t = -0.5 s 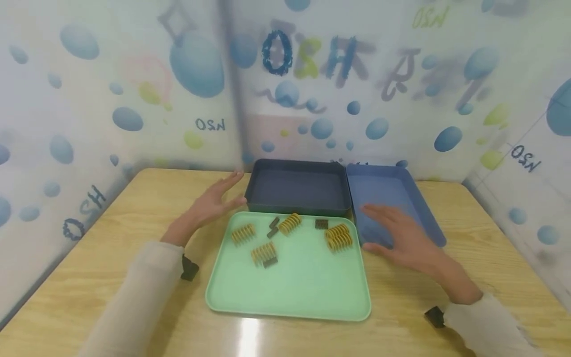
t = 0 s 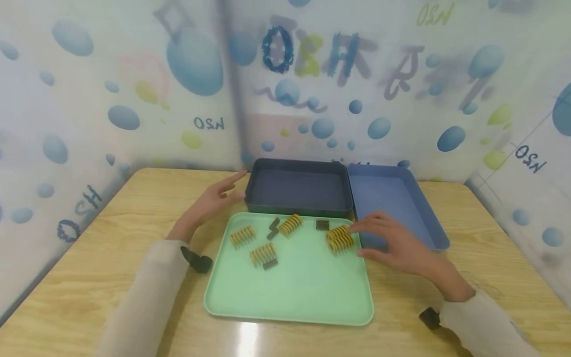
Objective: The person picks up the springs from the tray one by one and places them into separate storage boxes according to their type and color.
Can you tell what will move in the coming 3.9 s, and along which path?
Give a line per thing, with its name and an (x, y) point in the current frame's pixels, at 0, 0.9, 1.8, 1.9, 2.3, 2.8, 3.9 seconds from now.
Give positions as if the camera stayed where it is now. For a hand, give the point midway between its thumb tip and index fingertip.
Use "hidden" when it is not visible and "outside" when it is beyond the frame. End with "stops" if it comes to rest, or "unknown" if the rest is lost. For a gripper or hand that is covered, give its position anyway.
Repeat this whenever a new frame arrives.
yellow coil spring: (342, 243) (342, 243) (345, 250) (345, 251) (335, 257) (330, 261) (328, 255)
left hand: (239, 184) (245, 194) stops
right hand: (349, 243) (343, 244) (340, 254) (339, 255) (330, 260) (323, 264) (322, 259)

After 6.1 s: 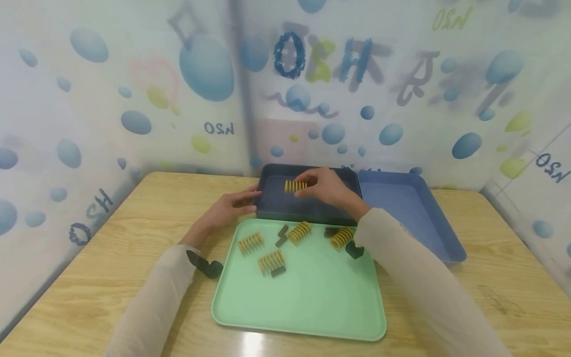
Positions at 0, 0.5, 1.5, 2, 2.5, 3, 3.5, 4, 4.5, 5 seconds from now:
yellow coil spring: (296, 186) (294, 181) (288, 188) (284, 189) (283, 189) (284, 186) (285, 176) stops
right hand: (290, 189) (288, 185) (284, 191) (280, 191) (279, 190) (281, 184) (291, 178) (293, 176) (304, 185) (317, 200)

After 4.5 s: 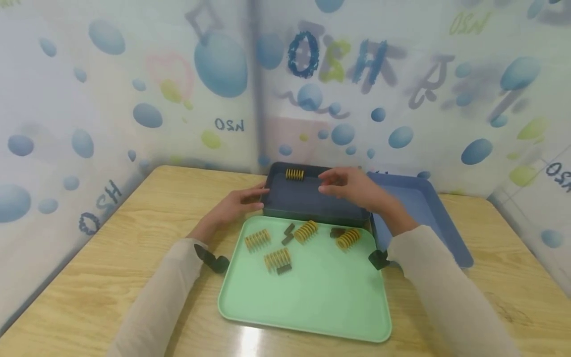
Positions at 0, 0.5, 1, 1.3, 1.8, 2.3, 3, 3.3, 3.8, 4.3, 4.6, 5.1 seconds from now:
yellow coil spring: (348, 239) (348, 239) (348, 239) (348, 239) (348, 239) (349, 238) (349, 238) (350, 242) (346, 247) (346, 248) stops
right hand: (314, 184) (326, 200) (343, 215) (350, 223) (352, 225) (348, 233) (342, 240) (342, 241) (338, 249) (340, 251) stops

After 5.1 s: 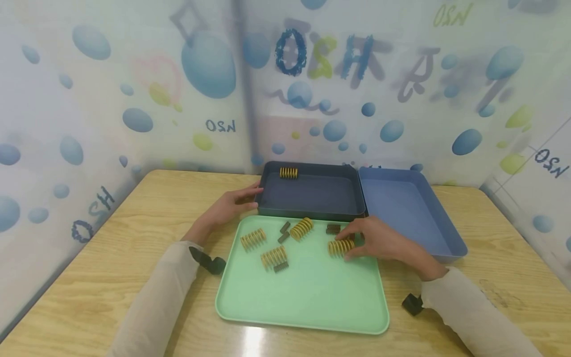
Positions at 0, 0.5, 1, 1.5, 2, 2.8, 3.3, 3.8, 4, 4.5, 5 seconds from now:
yellow coil spring: (342, 246) (340, 243) (341, 232) (340, 215) (336, 197) (325, 182) (318, 178) (312, 184) stops
right hand: (335, 250) (333, 246) (335, 235) (334, 219) (331, 200) (318, 184) (311, 180) (305, 186) stops

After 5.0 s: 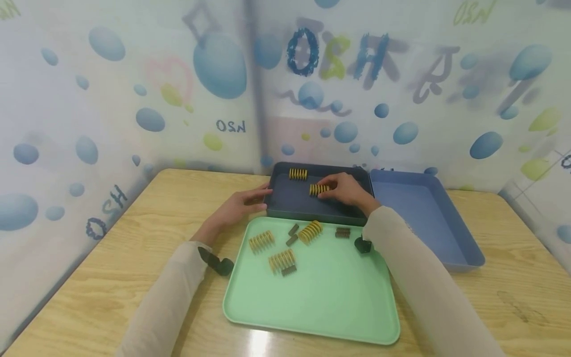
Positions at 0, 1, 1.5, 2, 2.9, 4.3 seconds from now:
yellow coil spring: (319, 189) (320, 187) (319, 181) (320, 176) stops
right hand: (313, 191) (315, 186) (318, 178) (325, 171) (331, 203) (334, 237)

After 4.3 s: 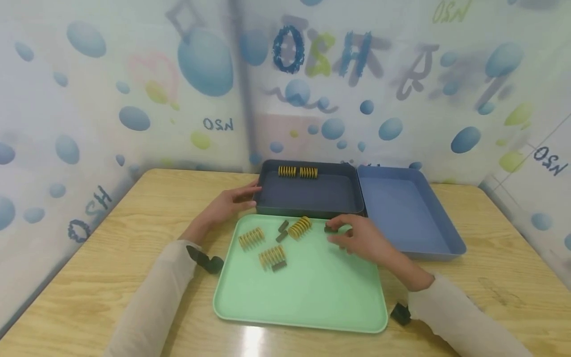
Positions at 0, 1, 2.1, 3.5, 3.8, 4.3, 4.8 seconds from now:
small dark brown spring: (331, 231) (331, 231) (325, 245) (325, 249) (328, 244) (349, 227) (373, 212)
right hand: (322, 233) (325, 232) (320, 247) (322, 253) (326, 249) (347, 231) (368, 215)

